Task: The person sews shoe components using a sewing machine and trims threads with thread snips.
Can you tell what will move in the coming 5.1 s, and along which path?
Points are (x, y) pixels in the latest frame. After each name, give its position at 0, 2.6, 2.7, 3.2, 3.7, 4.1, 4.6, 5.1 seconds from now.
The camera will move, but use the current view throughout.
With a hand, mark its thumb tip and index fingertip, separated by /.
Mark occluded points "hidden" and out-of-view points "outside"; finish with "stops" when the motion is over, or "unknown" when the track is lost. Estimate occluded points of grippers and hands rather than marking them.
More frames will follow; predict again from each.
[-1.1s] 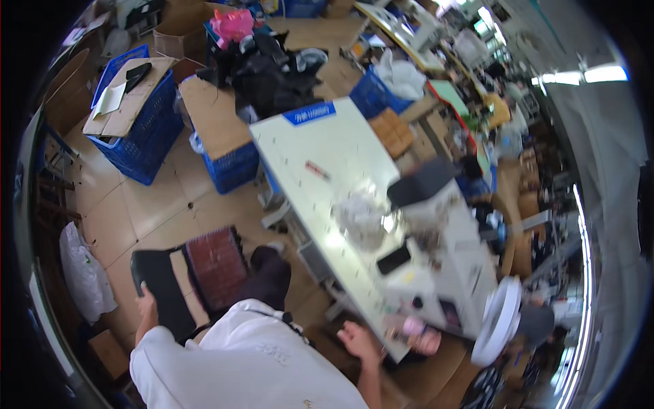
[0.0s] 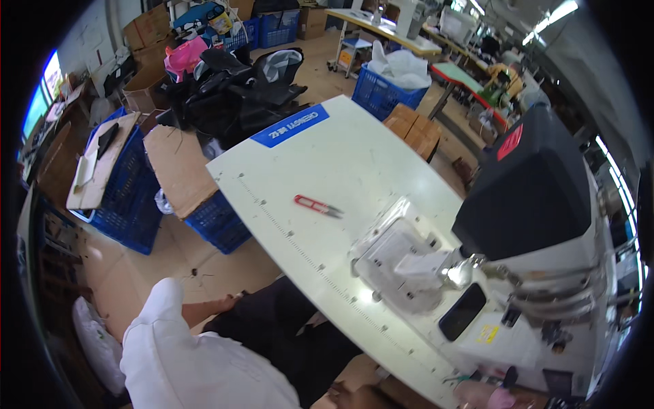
black shoe upper with grey lining: hidden (337, 271) (338, 265) (345, 305) (354, 397) (399, 327) (402, 308) (398, 295)
left hand: (256, 294)/(250, 301) (299, 139)/(311, 134) (312, 148)/(314, 146) (330, 196)/(333, 192) (395, 388)/(394, 376) (446, 258)/(444, 268) (445, 263)/(455, 257) (440, 260)/(446, 257)
right hand: (366, 384)/(359, 384) outside outside outside (385, 401)/(400, 379) (430, 315)/(430, 316) (440, 301)/(439, 303) (437, 294)/(437, 299)

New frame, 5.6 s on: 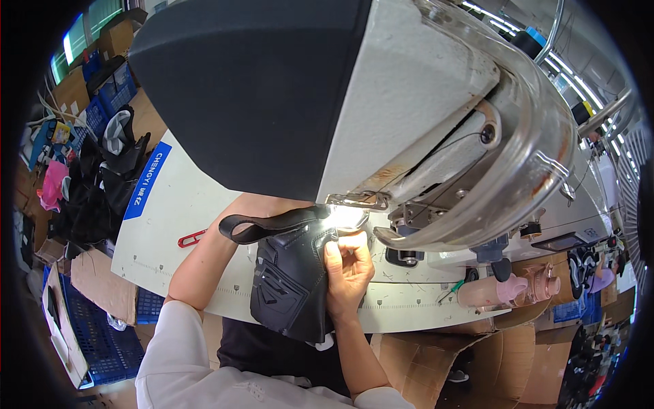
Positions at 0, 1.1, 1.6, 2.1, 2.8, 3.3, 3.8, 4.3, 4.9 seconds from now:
black shoe upper with grey lining: (292, 274) (297, 266) (297, 264) (307, 268) (323, 275) (311, 269) (301, 266) (290, 260) (284, 256)
left hand: (307, 209)/(306, 204) (312, 189)/(315, 183) (306, 181)/(309, 176) (300, 197)/(304, 190) (300, 195)/(309, 192) (236, 223)/(235, 198) (202, 265)/(201, 231) (282, 306)/(275, 241) (264, 249)/(268, 219)
right hand: (328, 245)/(333, 250) (338, 240)/(341, 250) (340, 238)/(341, 246) (343, 244)/(351, 245) (360, 239)/(361, 236) (347, 244)/(354, 242) (340, 236)/(344, 249) (337, 233)/(341, 250) (316, 258)/(338, 238)

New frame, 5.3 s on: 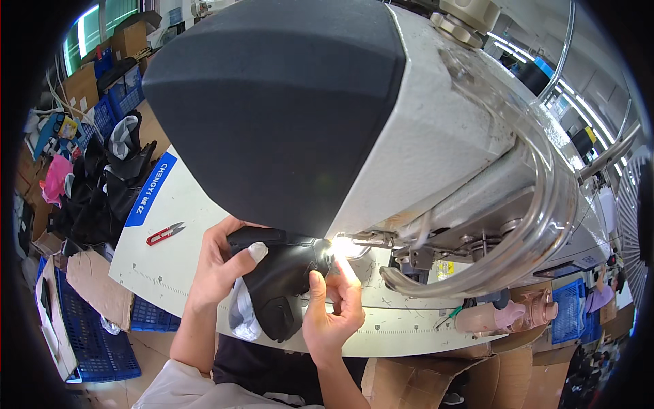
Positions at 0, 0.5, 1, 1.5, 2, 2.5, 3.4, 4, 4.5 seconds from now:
black shoe upper with grey lining: (278, 274) (276, 272) (282, 276) (316, 287) (305, 282) (301, 278) (280, 272) (275, 265) (279, 254)
left hand: (259, 253)/(269, 225) (259, 245)/(268, 221) (267, 256)/(272, 226) (314, 315)/(300, 294) (296, 300)/(289, 276) (291, 282)/(289, 258) (271, 238)/(278, 206) (262, 214)/(266, 196) (131, 275)/(136, 276)
right hand: (312, 276)/(336, 260) (318, 273)/(340, 256) (326, 275)/(346, 253) (357, 273)/(359, 258) (350, 273)/(357, 257) (349, 270)/(359, 255) (328, 261)/(348, 246) (322, 259)/(344, 250) unknown

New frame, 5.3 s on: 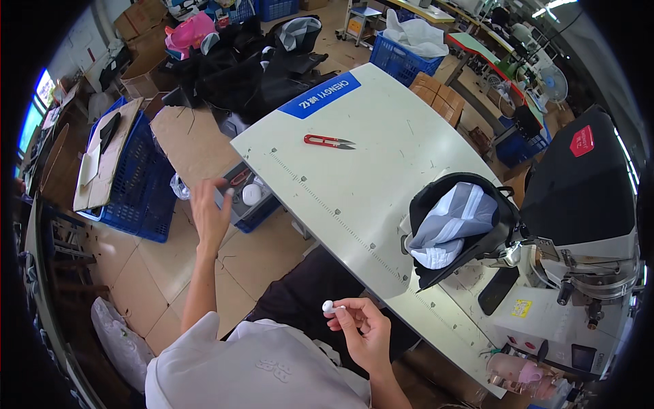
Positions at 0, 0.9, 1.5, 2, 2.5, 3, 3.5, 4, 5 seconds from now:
black shoe upper with grey lining: (460, 225) (460, 225) (460, 225) (460, 225) (460, 225) (460, 225) (460, 225) (464, 237) (443, 226)
white earbud case: (251, 193) (390, 322) (402, 333) (437, 312) (403, 311) (239, 181) (237, 188) hidden hidden
white earbud: (330, 308) (412, 309) (425, 316) (449, 308) (417, 301) hidden hidden hidden hidden
left hand: (229, 198)/(220, 181) (371, 330)/(405, 315) (396, 352)/(424, 321) (427, 337)/(446, 290) (391, 328)/(411, 293) (239, 194)/(235, 171) (227, 177)/(210, 165) (454, 210)/(449, 154) (445, 192)/(455, 189)
right hand: (340, 310)/(336, 305) (416, 313)/(412, 310) (434, 322)/(426, 317) (438, 328)/(445, 329) (465, 330)/(456, 300) (448, 327)/(440, 318) (464, 283)/(461, 271) (461, 254)/(455, 257) (457, 248)/(460, 247)

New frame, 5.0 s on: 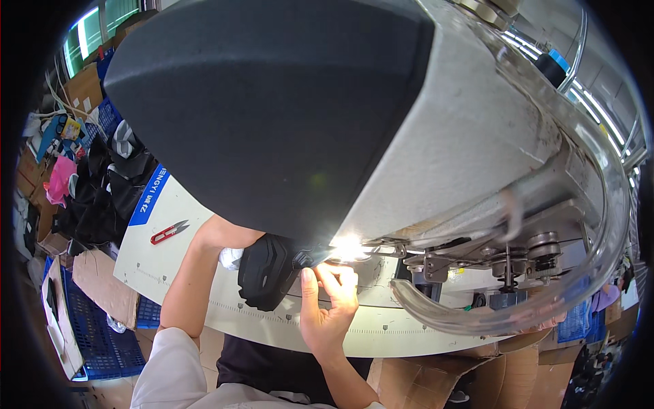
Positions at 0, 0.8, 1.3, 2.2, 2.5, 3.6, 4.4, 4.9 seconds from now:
black shoe upper with grey lining: (271, 264) (278, 272) (312, 292) (308, 299) (313, 301) (316, 298) (308, 272) (323, 311)
left hand: (275, 220)/(282, 210) (284, 231)/(296, 219) (292, 262)/(273, 233) (324, 263)/(299, 250) (330, 263)/(302, 256) (323, 253)/(312, 240) (320, 288)/(314, 277) (344, 280)/(320, 242)
right hand: (306, 274)/(312, 268) (308, 277)/(314, 270) (337, 284)/(342, 281) (330, 285)/(334, 275) (333, 286)/(337, 277) (341, 281)/(343, 271) (358, 285)/(342, 281) (352, 306)/(349, 334)

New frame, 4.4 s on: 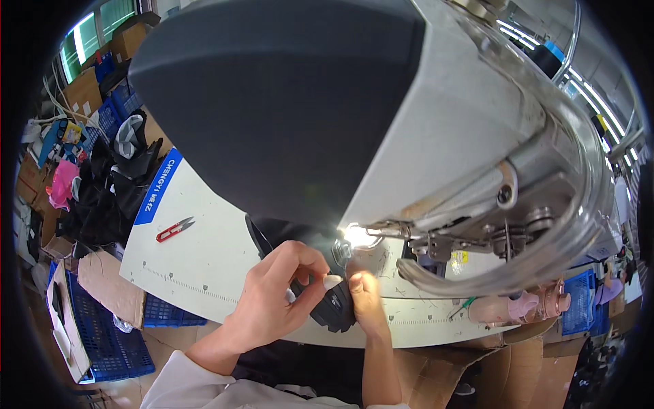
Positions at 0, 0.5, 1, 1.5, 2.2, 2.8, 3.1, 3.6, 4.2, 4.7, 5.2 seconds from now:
black shoe upper with grey lining: (312, 261) (325, 298) (330, 298) (325, 294) (319, 282) (313, 274) (322, 276) (322, 278) (301, 264) (232, 284) (247, 295)
left hand: (323, 275)/(317, 264) (346, 269)/(322, 231) (331, 259)/(319, 238) (328, 249)/(319, 221) (312, 240)/(300, 232) (299, 226)/(310, 219) (311, 226)/(319, 219) (305, 224)/(306, 227) (283, 297)/(301, 276) (180, 256)/(194, 246) (206, 314)/(229, 285)
right hand: (361, 274)/(345, 272) (355, 294)/(353, 323) (360, 290)/(361, 321) (357, 286)/(332, 305) (359, 274)/(331, 284) (358, 265)/(325, 280) (370, 260)/(339, 276) (358, 263)/(333, 273) (349, 256)/(311, 270) (241, 312)/(262, 294) (257, 314)/(276, 306)

